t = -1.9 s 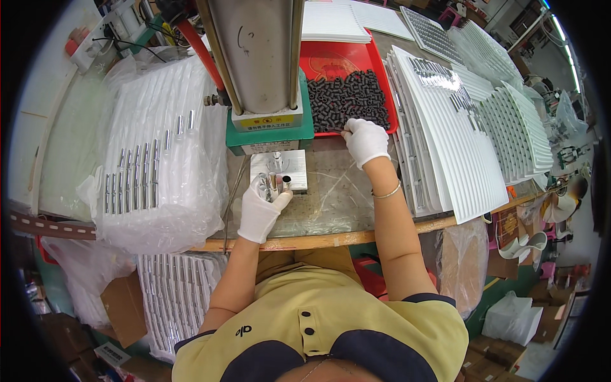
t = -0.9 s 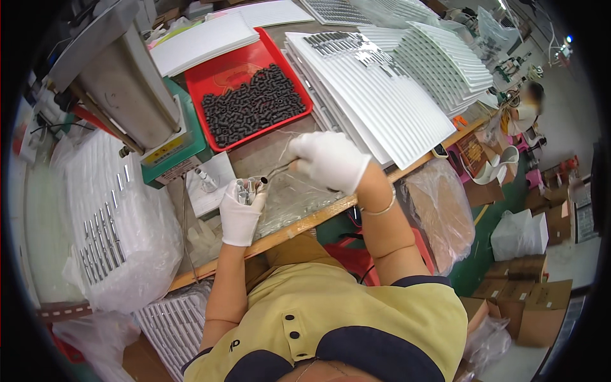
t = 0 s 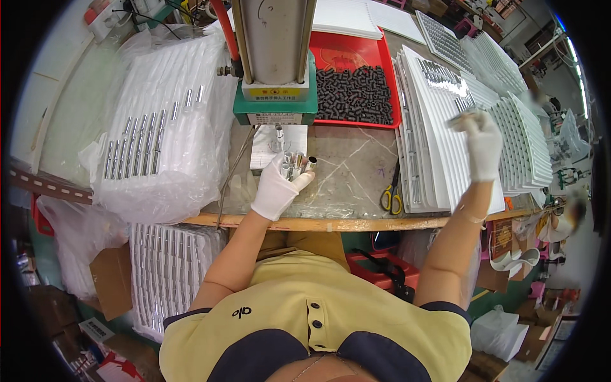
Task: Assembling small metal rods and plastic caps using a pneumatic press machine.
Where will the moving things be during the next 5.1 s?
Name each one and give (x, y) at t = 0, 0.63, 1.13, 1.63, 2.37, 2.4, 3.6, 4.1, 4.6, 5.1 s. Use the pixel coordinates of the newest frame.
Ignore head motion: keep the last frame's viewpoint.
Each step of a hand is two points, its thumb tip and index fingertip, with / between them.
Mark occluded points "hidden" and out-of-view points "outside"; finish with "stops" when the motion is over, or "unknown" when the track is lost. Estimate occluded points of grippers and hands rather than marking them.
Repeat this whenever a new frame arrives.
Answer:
curved metal tweezers: (460, 119) (308, 160) (290, 137) (289, 139) (307, 158) (304, 160) (316, 167) (320, 169) (407, 161) (396, 169)
bunch of shiny metal tubes: (298, 165) (275, 165) (256, 135) (251, 142) (244, 154) (246, 156) (268, 196) (276, 192) (152, 157) (202, 35)
left hand: (311, 175)/(303, 165) (302, 175)/(284, 165) (270, 141)/(264, 134) (276, 127)/(263, 125) (261, 156)/(250, 152) (263, 162)/(253, 157) (289, 204)/(284, 198) (302, 206)/(299, 205) (181, 164)/(177, 160) (211, 54)/(203, 54)
right hand: (461, 120)/(459, 121) (293, 175)/(296, 163) (278, 143)/(288, 134) (278, 146)/(290, 136) (293, 159)/(306, 152) (291, 161)/(303, 157) (291, 174)/(288, 177) (346, 147)/(314, 150) (427, 149)/(403, 148) (417, 158)/(394, 155)

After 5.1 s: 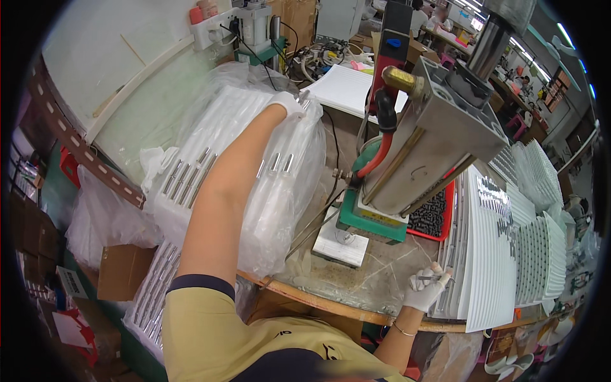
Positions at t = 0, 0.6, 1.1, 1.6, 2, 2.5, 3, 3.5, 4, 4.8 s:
curved metal tweezers: (432, 278) (428, 272) (421, 260) (410, 261) (416, 239) (421, 216) (422, 217) (416, 262) (452, 268) (420, 305)
bunch of shiny metal tubes: (302, 97) (307, 108) (290, 111) stops
shiny metal tube: (275, 161) (275, 161) (275, 161) (275, 161) (274, 160) (274, 159) (278, 163) (383, 258) (391, 264) (378, 288)
small black plastic insert: hidden hidden hidden hidden hidden hidden hidden (398, 256) (394, 258) (380, 283)
left hand: (300, 116)/(291, 112) (310, 111)/(290, 104) (285, 104)/(279, 100) (299, 113)/(296, 107) (278, 152)/(268, 140) (273, 164)/(259, 163) (271, 177)/(268, 170) (373, 265)/(372, 257) (382, 271)/(382, 261) (369, 293)/(373, 283)
right hand: (453, 272)/(435, 266) (448, 267)/(430, 262) (446, 260)/(428, 256) (443, 258)/(424, 260) (432, 229)/(433, 233) (422, 218)/(425, 219) (424, 219)/(426, 220) (425, 266)/(424, 261) (446, 273)/(450, 267) (423, 311)/(423, 308)

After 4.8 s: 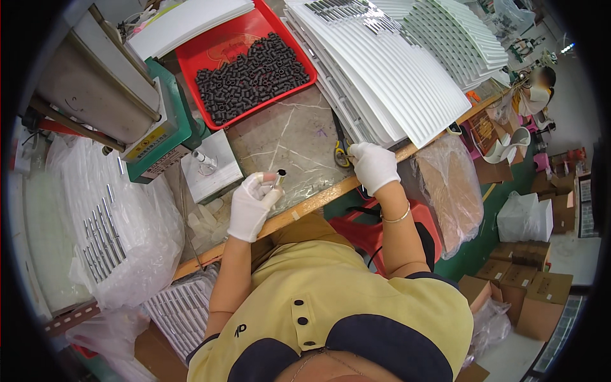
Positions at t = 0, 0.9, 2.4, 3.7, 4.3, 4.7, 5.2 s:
curved metal tweezers: (349, 156) hidden (213, 150) (274, 158) (263, 96) (252, 101) (253, 100)
shiny metal tube: (279, 180) (274, 166) (203, 159) (274, 190) (126, 157) (111, 178) (245, 206)
shiny metal tube: (120, 166) (120, 166) (120, 166) (120, 166) (126, 158) (107, 173) (238, 206)
small black plastic insert: (282, 173) (277, 155) hidden hidden hidden hidden hidden
left hand: (280, 191)/(276, 178) (274, 172)/(269, 160) (192, 174)/(185, 168) (261, 212)/(260, 213) (129, 160)/(120, 164) (101, 175)/(107, 174) (233, 201)/(241, 193)
right hand: (357, 159)/(355, 156) (364, 32)/(377, 29) (209, 160)/(207, 144) (286, 121)/(266, 150) (263, 96)/(276, 99) (253, 102)/(265, 102) (254, 101)/(267, 101)

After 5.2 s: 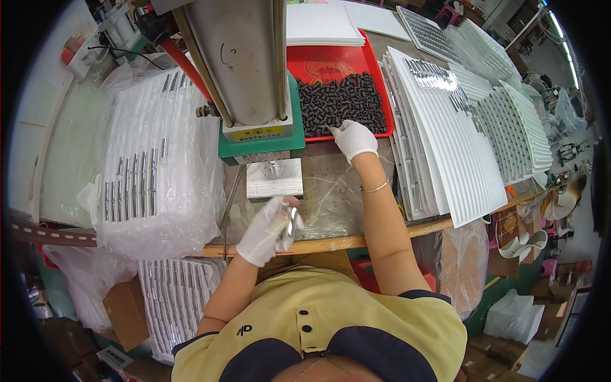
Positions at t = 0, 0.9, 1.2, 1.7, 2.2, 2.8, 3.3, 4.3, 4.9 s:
curved metal tweezers: (330, 128) (337, 175) (341, 174) (348, 173) (355, 172) (311, 180) (279, 161) (323, 187) (363, 137)
shiny metal tube: (286, 220) (291, 183) (308, 191) (303, 195) (300, 189) (270, 187) (238, 177) hidden hidden
shiny metal tube: (291, 220) (307, 180) (325, 189) (319, 194) (319, 187) (287, 186) (243, 166) (312, 204) (262, 200)
small black plastic insert: hidden (316, 175) (331, 185) (322, 191) (323, 183) hidden hidden hidden hidden
left hand: (292, 214)/(297, 209) (312, 187)/(306, 178) (324, 195)/(321, 187) (323, 201)/(319, 190) (320, 196)/(315, 185) (296, 188)/(278, 176) (253, 177)/(246, 174) (308, 218)/(304, 221) (183, 237)/(177, 198)
right hand: (332, 129)/(342, 134) (347, 177)/(351, 175) (396, 167)/(394, 160) (452, 111)/(461, 111) (348, 178)/(355, 168) (294, 188)/(300, 175) (272, 172)/(282, 158) (337, 166)/(320, 172) (367, 142)/(367, 139)

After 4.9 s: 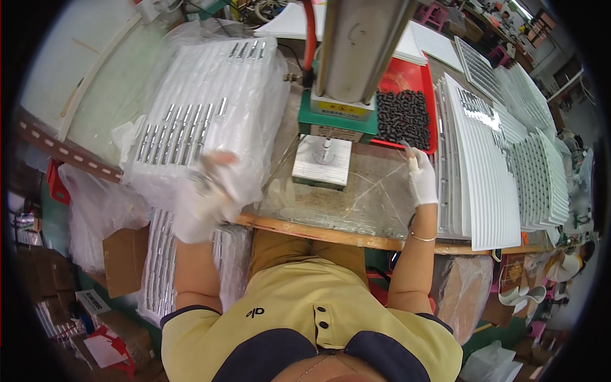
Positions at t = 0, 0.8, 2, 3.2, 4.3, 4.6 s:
curved metal tweezers: (408, 147) (373, 126) (500, 140) (365, 175) (332, 155) (401, 172)
shiny metal tube: hidden (214, 145) (344, 185) (318, 176) hidden hidden
shiny metal tube: (308, 179) (227, 148) (348, 187) (323, 179) hidden hidden
shiny metal tube: (222, 107) (235, 153) (358, 192) (342, 180) hidden hidden
left hand: (226, 191)/(231, 152) (236, 151)/(235, 141) (358, 200)/(358, 188) (342, 186)/(328, 178) (287, 126)/(285, 121) (288, 101)/(284, 102)
right hand: (411, 152)/(410, 150) (379, 129)/(384, 134) (496, 137)/(501, 141) (349, 179)/(354, 170) (318, 167)/(329, 151) (389, 166)/(391, 164)

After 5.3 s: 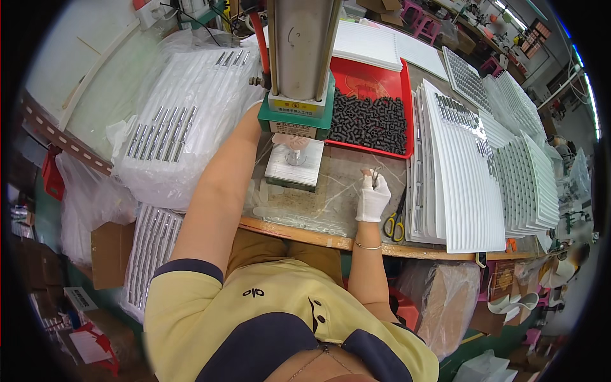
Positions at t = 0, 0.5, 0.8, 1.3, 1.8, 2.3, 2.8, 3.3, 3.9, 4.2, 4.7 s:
curved metal tweezers: (374, 179) (372, 181) (333, 172) (363, 175) (390, 156) (365, 168) (341, 180) (399, 176) (414, 187) (414, 180) (413, 173)
shiny metal tube: hidden hidden (272, 182) (292, 190) (277, 189) (284, 161) (301, 184) (200, 120) (222, 62) stops
shiny metal tube: hidden hidden (278, 181) (297, 190) (279, 187) (287, 161) (304, 185) (202, 118) (214, 60) stops
shiny metal tube: hidden hidden (290, 181) (313, 188) (293, 194) (304, 160) (319, 186) (217, 114) (208, 70) (206, 58) (208, 64)
left hand: (277, 104)/(273, 103) (261, 110)/(259, 105) (289, 185)/(290, 188) (308, 197)/(301, 194) (292, 211)/(292, 201) (297, 172)/(294, 163) (316, 199)/(308, 193) (214, 137)/(210, 130) (219, 65)/(203, 65) (213, 50)/(195, 56) (201, 50)/(195, 53)
right hand: (365, 171)/(366, 172) (360, 173)/(363, 173) (323, 172)/(319, 172) (335, 171)/(325, 176) (374, 147)/(354, 154) (305, 151)/(308, 147) (356, 157)/(330, 162) (410, 164)/(395, 170) (418, 182)/(406, 179) (416, 176)/(403, 174) (417, 169)/(404, 168)

